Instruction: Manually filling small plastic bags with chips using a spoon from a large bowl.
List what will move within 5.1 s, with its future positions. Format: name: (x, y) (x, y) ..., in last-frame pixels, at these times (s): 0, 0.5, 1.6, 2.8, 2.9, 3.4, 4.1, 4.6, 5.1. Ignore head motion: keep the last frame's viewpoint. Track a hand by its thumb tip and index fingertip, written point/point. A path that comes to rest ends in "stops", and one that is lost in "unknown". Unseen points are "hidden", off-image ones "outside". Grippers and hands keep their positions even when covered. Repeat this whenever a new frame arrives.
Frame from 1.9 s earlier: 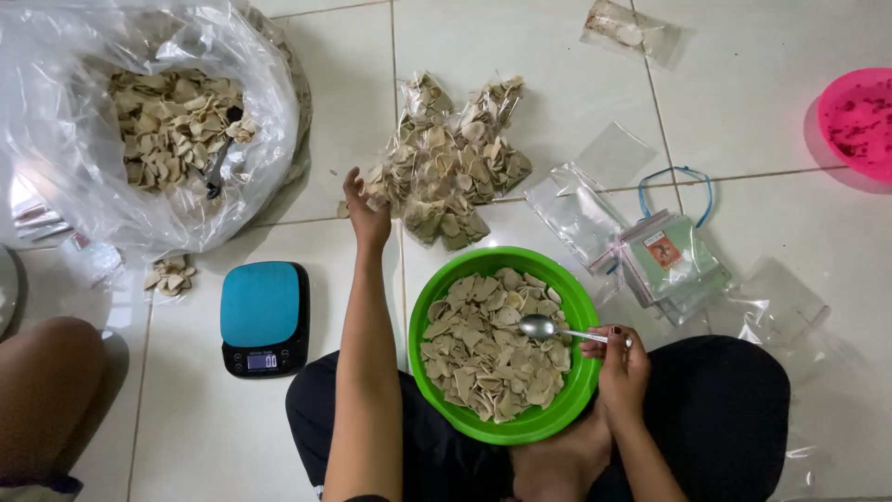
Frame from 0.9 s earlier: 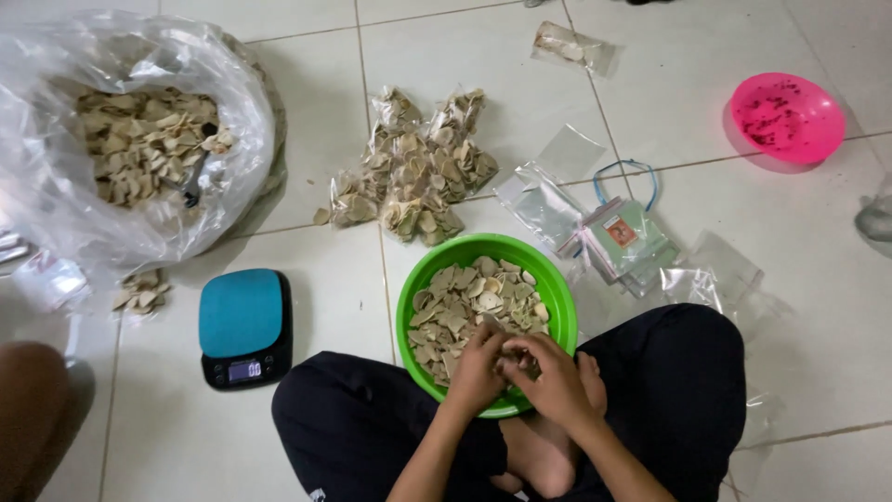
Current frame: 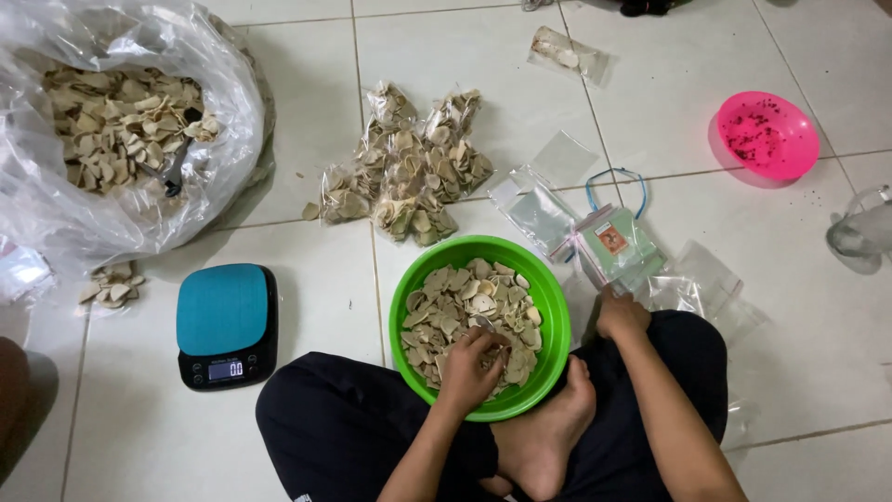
metal spoon: (482, 329) (482, 336) (474, 354) hidden hidden hidden (597, 343) hidden hidden
small clear plastic bag: (670, 296) (667, 299) (631, 276) (473, 343) (468, 342) (470, 339) (472, 331) (489, 338) (484, 331)
left hand: (504, 350)/(507, 344) (501, 354)/(505, 351) (489, 349)/(496, 342) (491, 351)/(478, 324) (483, 358)/(470, 324) (497, 363)/(481, 320) (472, 338)/(453, 311) (481, 345)/(465, 317) (480, 344)/(466, 323)
right hand: (607, 332)/(609, 286) (618, 305)/(622, 307) (662, 292)/(661, 283) (473, 360)/(470, 331) (460, 360)/(453, 340) (470, 364)/(468, 353) (642, 307)/(653, 310) (509, 344)/(512, 334) (492, 342)/(504, 340)

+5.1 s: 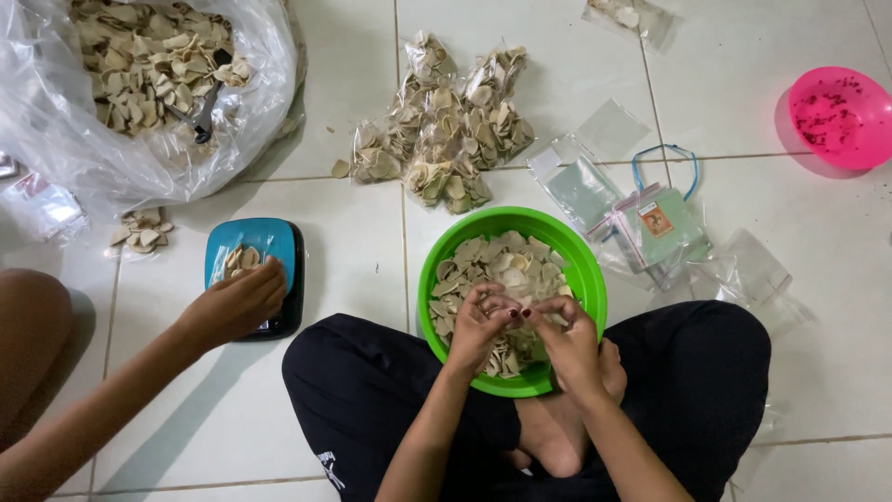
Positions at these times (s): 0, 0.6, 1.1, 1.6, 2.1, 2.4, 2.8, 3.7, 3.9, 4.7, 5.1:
metal spoon: hidden (580, 315) (580, 343) hidden hidden hidden (597, 290) (603, 296) (585, 293) (557, 281) (543, 295)
small clear plastic bag: (527, 296) (533, 305) (530, 307) (538, 302) (525, 290) (525, 295) (519, 294) (506, 289) (505, 292) (487, 283) (496, 284)
left hand: (514, 310)/(500, 287) (509, 307)/(499, 279) (500, 302)/(485, 277) (497, 295)/(498, 291) (504, 299)/(482, 270) (506, 296)/(497, 281) (476, 282)/(481, 280) (466, 281)/(468, 273) (473, 284)/(475, 275) (445, 277)/(450, 272) (458, 278)/(464, 271)
right hand: (527, 308)/(540, 307) (559, 306)/(562, 302) (557, 305)/(573, 281) (581, 298)/(578, 299) (566, 298)/(565, 292) (562, 294)/(562, 291) (577, 293)/(579, 294) (644, 271)/(621, 282) (625, 289)/(616, 290) (587, 276)/(575, 277) (571, 287)/(560, 284)

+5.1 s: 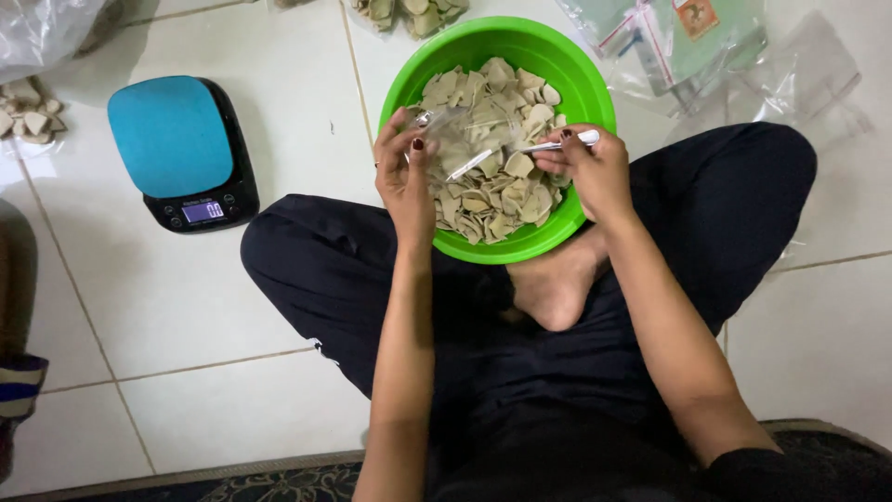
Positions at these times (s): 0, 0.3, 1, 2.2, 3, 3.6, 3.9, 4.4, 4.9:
metal spoon: (532, 148) (512, 157) (550, 161) (483, 127) (557, 178) (560, 177) (570, 167) (613, 125) (541, 140)
small clear plastic bag: (468, 144) (469, 144) (471, 146) (477, 156) (483, 148) (484, 147) (485, 147) (480, 152) (483, 160)
left hand: (418, 142)/(425, 131) (425, 140)/(430, 128) (429, 142)/(436, 132) (432, 142)/(438, 127) (431, 141)/(437, 129) (432, 141)/(438, 129) (435, 144)/(440, 131) (436, 145)/(442, 131) (452, 147)/(460, 134)
right hand: (568, 133)/(553, 131) (539, 140)/(526, 141) (570, 139)/(564, 148) (520, 125)/(510, 125) (557, 176)/(548, 172) (583, 157)/(571, 161) (604, 145)/(591, 150) (669, 97)/(652, 102) (581, 117)/(566, 119)

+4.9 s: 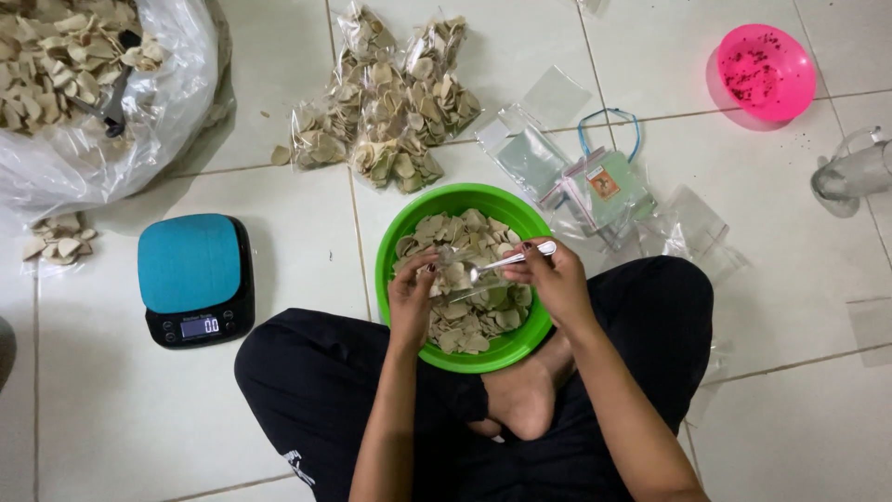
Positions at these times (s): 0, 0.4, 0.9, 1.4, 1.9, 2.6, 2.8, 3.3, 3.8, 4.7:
metal spoon: (502, 262) (515, 265) (498, 252) (523, 264) (508, 280) (503, 285) (499, 285) (503, 281) (518, 273) (490, 258)
left hand: (432, 266)/(439, 256) (436, 269)/(440, 259) (431, 267)/(436, 255) (424, 270)/(424, 256) (427, 270)/(427, 257) (429, 271)/(426, 258) (429, 270)/(427, 258) (431, 270)/(430, 258) (414, 267)/(415, 253) (436, 274)/(435, 247)
right hand: (530, 246)/(519, 247) (550, 247)/(542, 249) (538, 256)/(532, 258) (557, 263)/(550, 263) (518, 274)/(517, 278) (525, 273)/(524, 276) (520, 274)/(518, 278) (528, 269)/(525, 271) (548, 262)/(540, 264) (520, 251)/(511, 252)

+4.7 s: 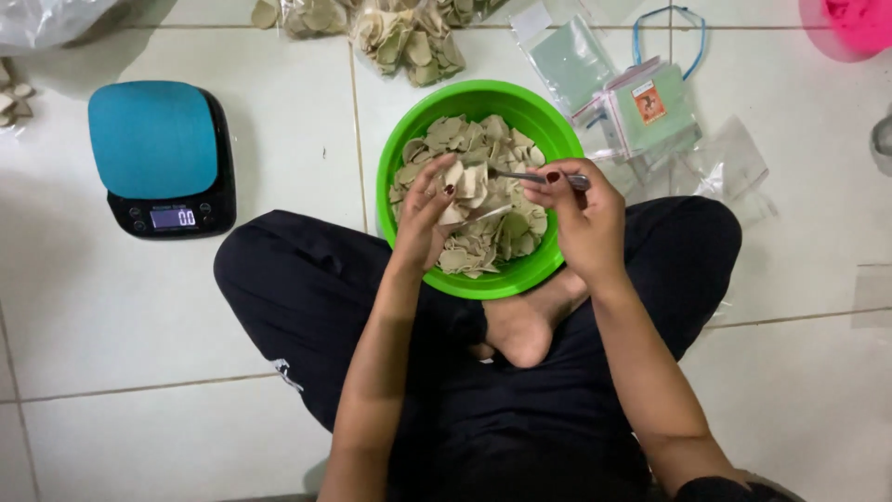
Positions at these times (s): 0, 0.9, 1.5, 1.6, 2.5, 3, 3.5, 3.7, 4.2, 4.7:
metal spoon: (519, 176) (552, 209) (521, 215) (521, 197) (502, 216) (550, 201) (519, 174) (503, 179) (610, 154) (496, 192)
small clear plastic bag: (470, 192) (432, 170) (441, 163) (432, 164) (436, 164) (434, 164) (455, 184) (457, 188) (438, 173) (430, 169)
left hand: (449, 188)/(451, 155) (396, 181)/(420, 157) (414, 189)/(406, 155) (404, 185)/(400, 151) (410, 186)/(401, 150) (412, 184)/(401, 151) (448, 209)/(435, 155) (443, 200)/(443, 156) (417, 182)/(416, 163) (399, 178)/(404, 148)
right hand: (556, 171)/(545, 172) (592, 199)/(589, 204) (550, 208)/(542, 213) (557, 196)/(551, 196) (523, 205)/(518, 205) (593, 183)/(592, 186) (549, 172)/(546, 170) (536, 190)/(527, 191) (652, 176)/(653, 174) (529, 186)/(525, 186)

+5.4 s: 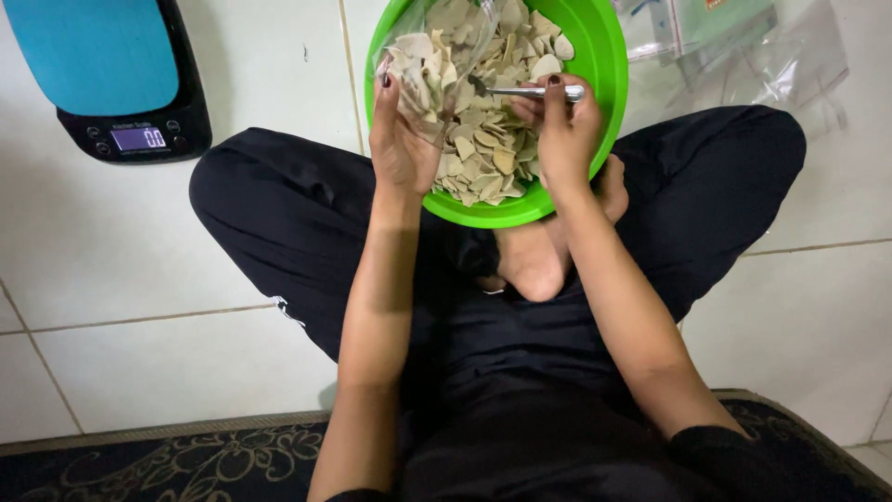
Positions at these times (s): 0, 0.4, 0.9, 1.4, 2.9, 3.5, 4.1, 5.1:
metal spoon: (510, 92) (529, 90) (656, 73) (603, 56) (537, 117) (523, 136) (535, 137) (573, 70)
small clear plastic bag: (432, 67) (429, 65) (448, 65) (468, 80) (449, 61) (450, 58) (453, 51) (475, 93)
left hand: (397, 83)/(403, 44) (395, 84)/(393, 44) (420, 93)/(400, 46) (437, 102)/(422, 46) (410, 101)/(400, 39) (421, 101)/(406, 40) (422, 101)/(407, 39) (454, 108)/(442, 48)
right hand: (553, 82)/(548, 81) (583, 81)/(574, 80) (743, 58)/(724, 68) (671, 84)/(663, 73) (581, 103)/(576, 109) (549, 121)/(540, 122) (561, 114)/(558, 123) (626, 45)/(616, 51)

